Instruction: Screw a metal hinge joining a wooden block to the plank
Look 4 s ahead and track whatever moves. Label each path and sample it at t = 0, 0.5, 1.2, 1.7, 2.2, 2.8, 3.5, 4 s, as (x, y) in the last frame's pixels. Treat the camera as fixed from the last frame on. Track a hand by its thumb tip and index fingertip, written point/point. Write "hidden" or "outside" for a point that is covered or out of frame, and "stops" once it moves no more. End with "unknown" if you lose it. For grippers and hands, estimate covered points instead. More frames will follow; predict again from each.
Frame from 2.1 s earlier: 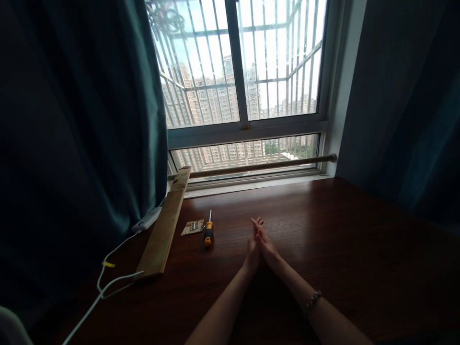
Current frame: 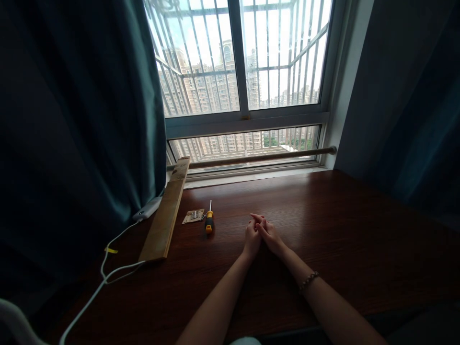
left hand: (264, 220)/(265, 218) (264, 220)/(266, 218) (264, 220)/(265, 218) (264, 220)/(266, 218) (265, 219)/(266, 219) (264, 220)/(266, 218) (265, 220)/(265, 214) (217, 215)/(213, 211)

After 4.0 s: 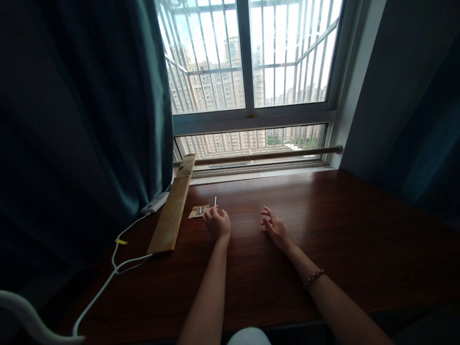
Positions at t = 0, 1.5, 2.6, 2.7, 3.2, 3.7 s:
yellow and black screwdriver: (216, 210) (276, 210) (260, 214) (261, 214) (262, 214) (273, 216)
left hand: (222, 210)/(219, 206) (276, 225)/(276, 217) (265, 214)/(271, 215) (266, 214)/(271, 215) (251, 209)/(266, 211) (255, 209)/(269, 214)
right hand: (265, 219)/(264, 207) (273, 212)/(272, 214) (269, 215)/(263, 213) (270, 215)/(266, 212) (268, 212)/(264, 213) (275, 211)/(269, 214)

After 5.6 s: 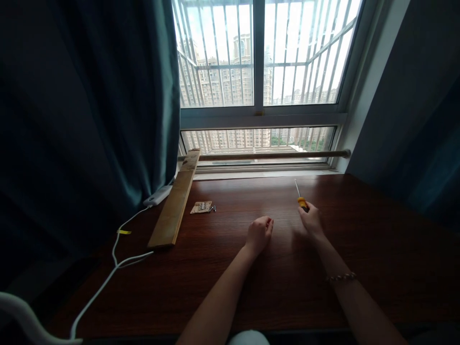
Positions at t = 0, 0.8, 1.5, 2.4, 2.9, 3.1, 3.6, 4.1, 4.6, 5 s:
yellow and black screwdriver: (303, 203) (313, 212) (315, 212) (318, 212) (318, 211) (325, 211) stops
small metal screws: (213, 209) (213, 209) (213, 209) (213, 209) (213, 209) (213, 209) (213, 209) (217, 210) (220, 210) (223, 211)
left hand: (273, 221)/(272, 227) (273, 226)/(270, 232) (274, 227)/(271, 234) (274, 228)/(271, 235) (274, 227)/(270, 234) (274, 227)/(270, 234) (246, 210)/(247, 211) (226, 210)/(215, 206) (225, 211)/(222, 210) (222, 212)/(223, 209)
right hand: (300, 208)/(301, 205) (312, 214)/(315, 213) (315, 215)/(316, 213) (314, 214)/(317, 212) (316, 212)/(319, 212) (305, 209)/(305, 205) (279, 226)/(276, 222) stops

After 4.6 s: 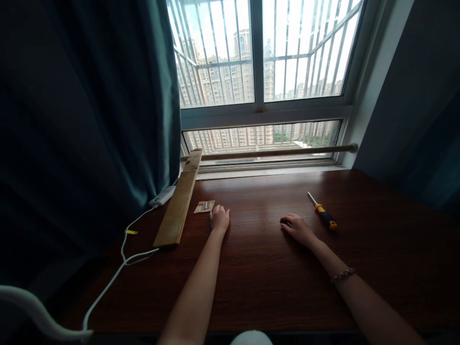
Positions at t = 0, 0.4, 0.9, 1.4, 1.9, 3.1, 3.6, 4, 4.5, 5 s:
small metal screws: (223, 209) (226, 210) (226, 211) (250, 208) (277, 218) stops
left hand: (228, 210)/(225, 209) (225, 210)/(226, 208) (226, 212)/(222, 213) (252, 209)/(250, 215) (278, 218)/(274, 222) (275, 218)/(270, 220) (276, 221)/(275, 221) (273, 216)/(274, 218) stops

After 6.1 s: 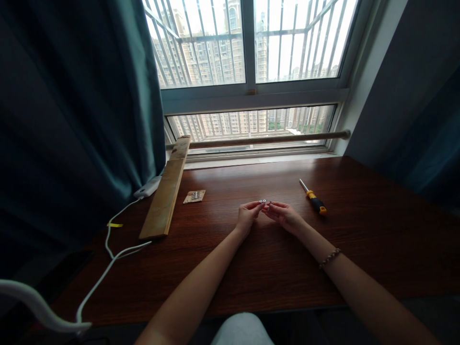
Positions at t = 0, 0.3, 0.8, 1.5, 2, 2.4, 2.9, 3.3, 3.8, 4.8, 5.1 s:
right hand: (271, 206)/(269, 205) (271, 207)/(267, 205) (271, 206)/(269, 203) (272, 205)/(268, 203) (271, 207)/(268, 204) (271, 206)/(268, 204) (271, 207)/(269, 205) (272, 206)/(269, 204) (270, 206)/(267, 204) (291, 209)/(293, 208) (291, 208)/(294, 207)

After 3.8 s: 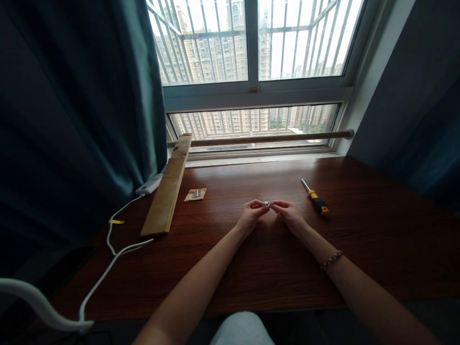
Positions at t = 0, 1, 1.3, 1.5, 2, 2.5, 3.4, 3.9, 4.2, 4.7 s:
small metal screws: (267, 203) (265, 202) (265, 202) (265, 202) (265, 202) (266, 203) (266, 205) (280, 204) (293, 204) (292, 205)
right hand: (272, 206)/(269, 204) (293, 208)/(295, 208) (293, 208)/(296, 207) (294, 207)/(297, 208) (305, 201)/(304, 204) (268, 209)/(265, 207) (269, 209)/(266, 207) (282, 206)/(282, 208) (299, 207)/(297, 208) (295, 205)/(296, 207)

